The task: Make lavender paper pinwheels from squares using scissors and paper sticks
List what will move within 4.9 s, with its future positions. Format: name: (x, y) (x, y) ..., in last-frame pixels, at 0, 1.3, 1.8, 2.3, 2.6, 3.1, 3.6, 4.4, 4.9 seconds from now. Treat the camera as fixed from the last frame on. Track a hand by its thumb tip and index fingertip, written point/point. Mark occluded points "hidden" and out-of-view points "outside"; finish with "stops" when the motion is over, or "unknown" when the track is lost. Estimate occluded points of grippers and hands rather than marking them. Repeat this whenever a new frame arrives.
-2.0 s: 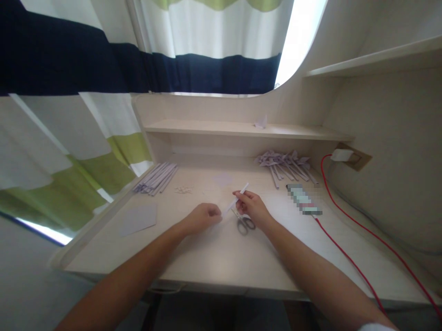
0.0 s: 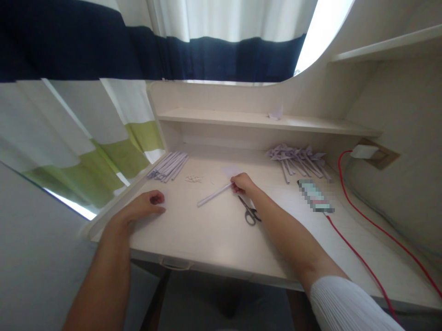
rolled lavender paper stick: (215, 193) (215, 197) (214, 198) (215, 198) (231, 187) stops
lavender paper square: (159, 201) (158, 201) (158, 202) (144, 175) (205, 189) (252, 191) (250, 203) (238, 197) (237, 195)
left hand: (164, 208)/(162, 203) (164, 208)/(160, 207) (162, 207)/(161, 208) (144, 179)/(144, 179) (197, 191)/(195, 192) (234, 185)/(233, 188) (232, 197)/(232, 198) (228, 188)/(226, 190) (229, 191)/(228, 192)
right hand: (229, 180)/(230, 181) (230, 185)/(230, 185) (230, 184)/(230, 184) (230, 184)/(230, 183) (237, 177)/(236, 176) (256, 188)/(253, 189) (251, 198)/(252, 199) (257, 198)/(251, 187) (249, 204)/(245, 202)

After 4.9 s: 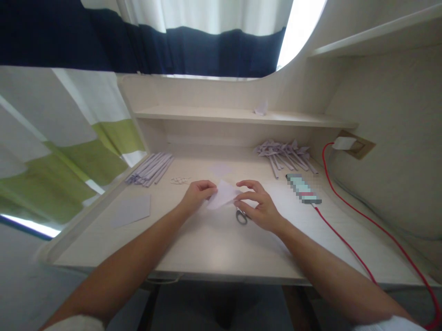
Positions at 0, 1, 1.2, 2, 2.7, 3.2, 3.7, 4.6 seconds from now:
lavender paper square: (224, 195) (229, 203) (230, 206) (229, 211) (228, 211) (228, 209) (229, 207) (230, 204)
left hand: (217, 190)/(217, 192) (223, 208)/(222, 208) (224, 206)/(225, 207) (224, 203)/(225, 208) (225, 204)/(226, 206) (225, 204)/(225, 206) (225, 202)/(225, 204) (230, 209)/(229, 209)

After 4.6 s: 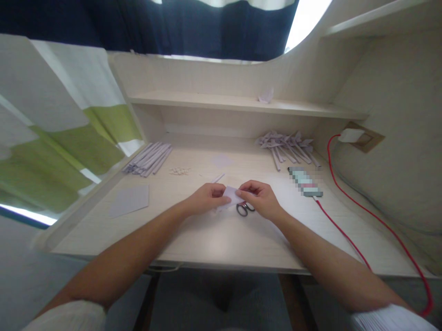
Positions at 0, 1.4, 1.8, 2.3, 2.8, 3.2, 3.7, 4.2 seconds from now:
lavender paper square: (231, 196) (230, 191) (229, 190) (228, 188) (227, 184) stops
left hand: (231, 201)/(230, 201) (229, 197)/(230, 198) (227, 194)/(228, 195) (225, 192)/(225, 193) (222, 186)/(222, 189) (221, 183)/(221, 187) stops
right hand: (238, 193)/(239, 193) (241, 190)/(240, 187) (241, 188)/(241, 188) (242, 187)/(241, 187) stops

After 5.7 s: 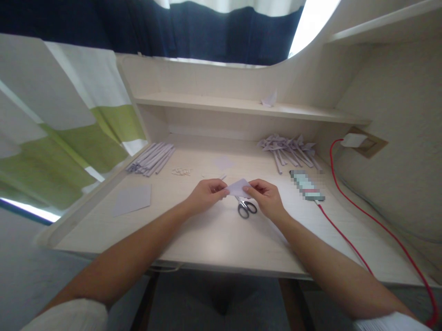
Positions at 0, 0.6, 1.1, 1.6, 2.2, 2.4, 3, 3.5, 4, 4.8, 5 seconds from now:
lavender paper square: (237, 188) (237, 186) (238, 188) (235, 191) (234, 192) (234, 194) (231, 201) (232, 198) (234, 193) stops
left hand: (228, 192)/(228, 194) (225, 187)/(224, 188) (228, 187)/(225, 187) (226, 181)/(226, 182) (231, 190)/(224, 198) (230, 190)/(223, 199) (227, 184)/(222, 197) (233, 197)/(229, 205) (234, 202)/(226, 211) (230, 191)/(226, 201) (231, 194)/(226, 203)
right hand: (245, 188)/(245, 189) (245, 189)/(245, 189) (245, 191)/(243, 190) (240, 196)/(241, 198) (238, 196)/(239, 197) (239, 194)/(239, 197) (237, 199)/(238, 203) (238, 195)/(240, 199) (240, 193)/(241, 196) stops

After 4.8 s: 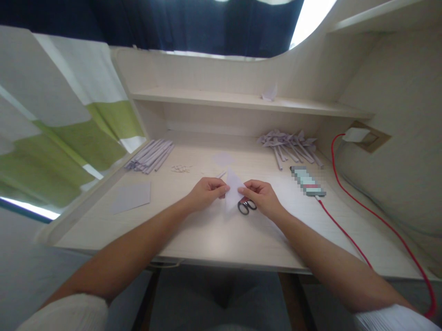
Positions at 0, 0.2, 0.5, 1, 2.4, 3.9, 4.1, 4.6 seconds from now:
lavender paper square: (233, 189) (233, 187) (235, 186) (236, 183) (230, 203) (233, 198) stops
left hand: (229, 187)/(225, 197) (231, 190)/(225, 200) (231, 192)/(225, 201) (233, 192)/(226, 202) (226, 201)/(223, 199) (229, 192)/(231, 189) stops
right hand: (240, 189)/(239, 192) (240, 188)/(240, 191) (241, 187)/(241, 189) (242, 185)/(244, 184) (235, 198)/(237, 198) (243, 196)/(238, 194) stops

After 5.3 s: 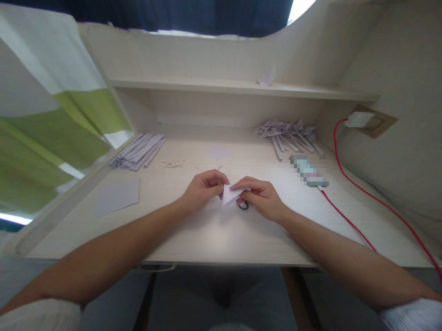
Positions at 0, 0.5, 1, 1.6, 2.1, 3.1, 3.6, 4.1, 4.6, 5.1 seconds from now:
lavender paper square: (231, 194) (230, 185) (228, 196) (235, 183) (233, 193) (237, 195) (234, 200) (234, 195) (234, 190) (233, 187)
left hand: (229, 189)/(228, 186) (227, 187)/(224, 178) (223, 193)/(224, 191) (220, 171)/(225, 180) (226, 196)/(229, 198) (223, 192)/(230, 190) (226, 197)/(229, 200) (226, 192)/(229, 188) (232, 199)/(228, 208) (231, 199)/(226, 208)
right hand: (241, 195)/(232, 190) (241, 185)/(242, 188) (243, 186)/(238, 178) (241, 190)/(241, 191) (238, 191)/(239, 185) (244, 188)/(238, 183) (239, 187)/(235, 190) (238, 189)/(237, 193) (239, 186)/(238, 188) (239, 188)/(236, 186)

